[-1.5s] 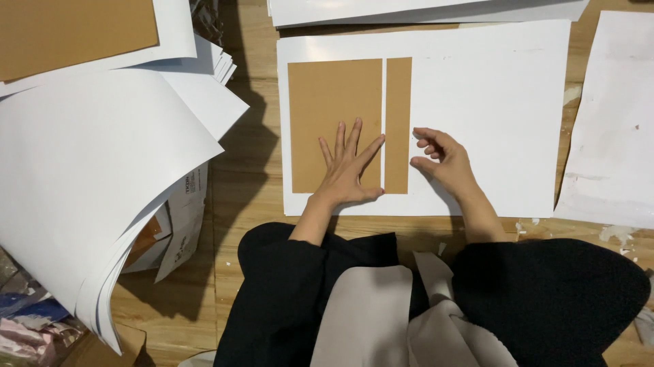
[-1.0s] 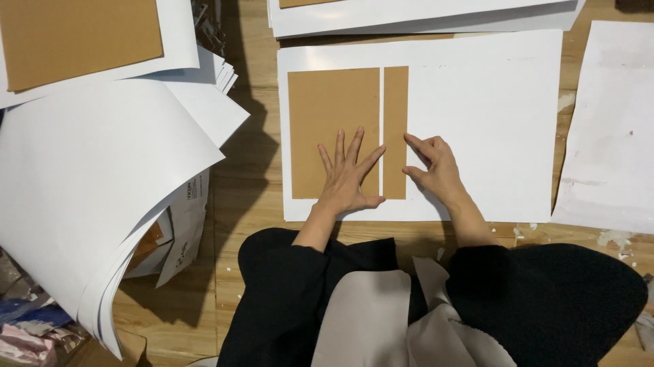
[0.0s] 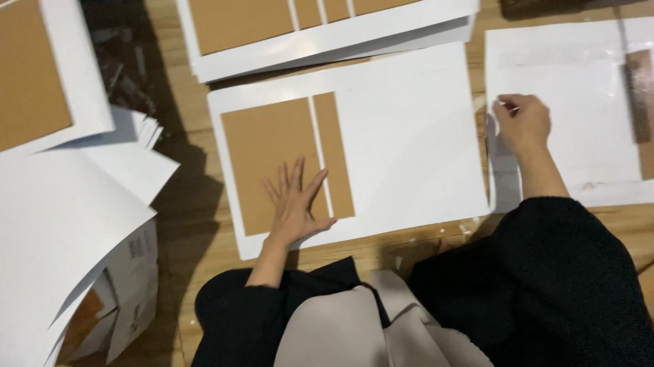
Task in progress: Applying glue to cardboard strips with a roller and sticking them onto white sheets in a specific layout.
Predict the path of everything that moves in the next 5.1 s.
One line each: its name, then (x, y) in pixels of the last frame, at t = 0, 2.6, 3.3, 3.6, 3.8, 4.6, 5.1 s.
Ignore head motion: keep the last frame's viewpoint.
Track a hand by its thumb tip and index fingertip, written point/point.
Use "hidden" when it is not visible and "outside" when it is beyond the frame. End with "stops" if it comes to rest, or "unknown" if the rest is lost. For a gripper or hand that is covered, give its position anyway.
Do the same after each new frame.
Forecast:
narrow brown cardboard strip: (644, 114) (557, 138) (365, 142) (360, 148) (359, 152) stops
left hand: (336, 220)/(326, 170) (322, 202)/(322, 165) (351, 184)/(344, 153) (355, 185)/(347, 153) (360, 190)/(350, 155) stops
right hand: (496, 104)/(499, 100) (570, 153)/(570, 155) (383, 163)/(381, 165) (381, 168)/(380, 169) (380, 172)/(380, 172) (376, 177)/(379, 168) (377, 178)/(378, 169)

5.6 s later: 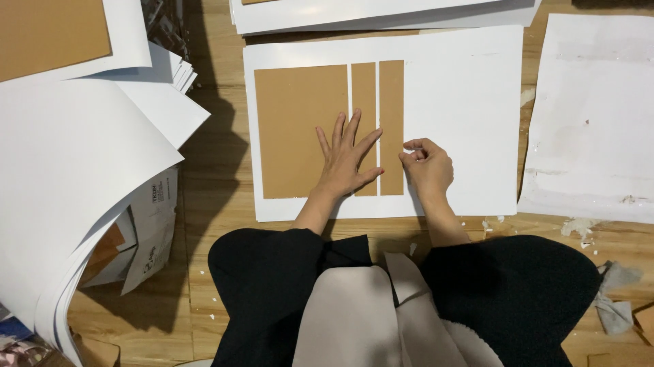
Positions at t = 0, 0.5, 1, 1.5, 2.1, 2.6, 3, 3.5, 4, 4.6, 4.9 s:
left hand: (383, 171)/(381, 132) (384, 171)/(381, 132) (384, 172)/(381, 132) (385, 172)/(381, 132) (384, 168)/(377, 128) (336, 165)/(335, 141) (353, 175)/(352, 149) (355, 176)/(355, 150) (355, 176)/(356, 150) (359, 182)/(355, 150) (367, 196)/(357, 148)
right hand: (403, 159)/(406, 149) (404, 159)/(406, 149) (403, 159)/(406, 150) (403, 160)/(406, 150) (404, 159)/(406, 150) (406, 161)/(406, 149) (388, 172)/(383, 155) (386, 170)/(378, 154) (385, 171)/(378, 153) (386, 176)/(389, 148) (387, 183)/(393, 149)

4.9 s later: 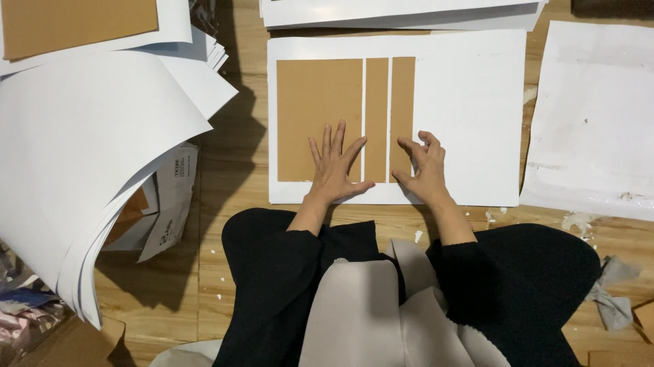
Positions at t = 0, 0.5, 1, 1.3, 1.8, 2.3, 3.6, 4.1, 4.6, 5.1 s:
large brown cardboard panel: hidden hidden hidden hidden hidden hidden outside (547, 247) (611, 184) (602, 140)
left hand: (375, 184)/(367, 138) (374, 184)/(366, 139) (374, 185)/(365, 139) (377, 190)/(360, 136) (345, 178)/(335, 179) (346, 193)/(328, 194) (429, 230)/(439, 223) (471, 230)/(480, 232) (508, 205)/(517, 189) (474, 234)/(481, 232)
right hand: (394, 173)/(401, 141) (391, 176)/(397, 141) (406, 163)/(414, 136) (413, 164)/(421, 138) (438, 187)/(440, 185) (535, 241)/(522, 259) outside (614, 307)/outside outside (631, 188)/(646, 173)

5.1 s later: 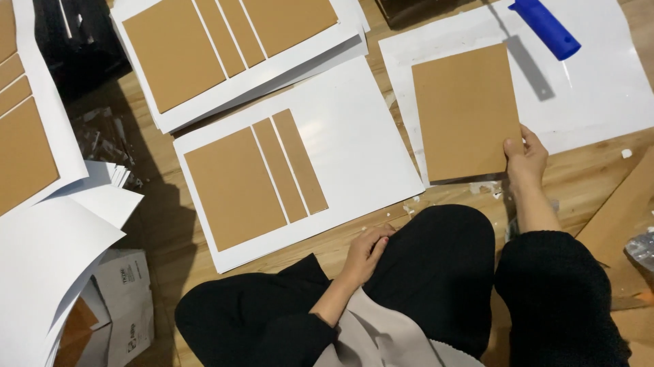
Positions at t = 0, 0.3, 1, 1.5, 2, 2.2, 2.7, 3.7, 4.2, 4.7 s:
glue roller with blue handle: (525, 6) (525, 6) (525, 6) outside outside (522, 6) (536, 213) (526, 230) (480, 127) (542, 252)
left hand: (384, 237)/(395, 232) (389, 234)/(400, 229) (394, 233)/(404, 230) (396, 236)/(404, 230) (392, 239)/(401, 233) (387, 242)/(398, 235) (381, 245)/(394, 235) stops
right hand: (508, 142)/(515, 125) (504, 140)/(510, 121) (525, 54)/(552, 13) (567, 45)/outside (540, 46)/(528, 6) (569, 60)/(559, 15) (599, 308)/(590, 259) (595, 342)/(570, 288) (516, 204)/(505, 166) outside/(601, 315)

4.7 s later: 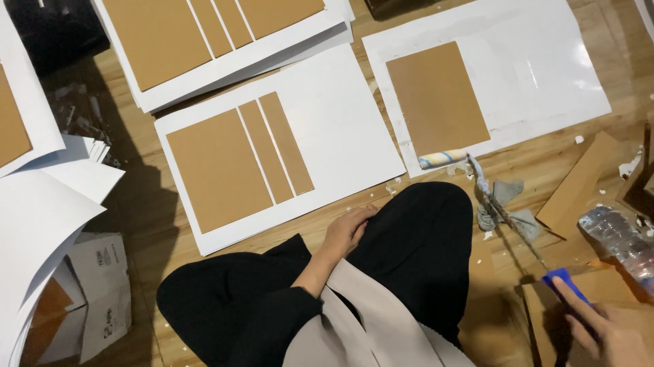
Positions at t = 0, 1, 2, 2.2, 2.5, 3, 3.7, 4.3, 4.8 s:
glue roller with blue handle: (511, 224) (528, 157) (513, 130) (515, 196) (480, 129) (509, 189) (545, 199) (514, 111) (621, 255)
right hand: (571, 323)/(561, 277) (584, 234)/(572, 200) (563, 209)/(556, 173) (580, 280)/(567, 241) (526, 201)/(515, 168) (565, 278)/(550, 236) (609, 289)/(598, 251) (553, 187)/(546, 151) outside

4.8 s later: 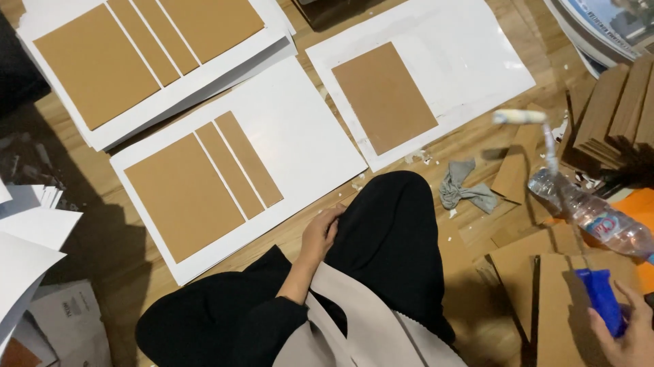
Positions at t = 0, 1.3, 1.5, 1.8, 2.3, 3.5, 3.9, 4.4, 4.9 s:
large brown cardboard panel: (384, 98) (381, 103) (386, 97) (373, 89) (291, 109) (298, 134) stops
glue roller with blue handle: (565, 209) outside outside outside outside hidden hidden hidden hidden
left hand: (335, 222)/(347, 211) (369, 151)/(374, 152) (367, 151)/(372, 150) (357, 133)/(362, 133) (283, 129)/(282, 134) (268, 162)/(266, 164) (269, 164)/(254, 152) (278, 172)/(256, 146) (279, 175)/(257, 147)
right hand: (587, 309)/(611, 278) (429, 108)/(428, 113) (430, 101)/(434, 104) (407, 97)/(408, 95) (291, 142)/(296, 145) (334, 129)/(339, 127) stops

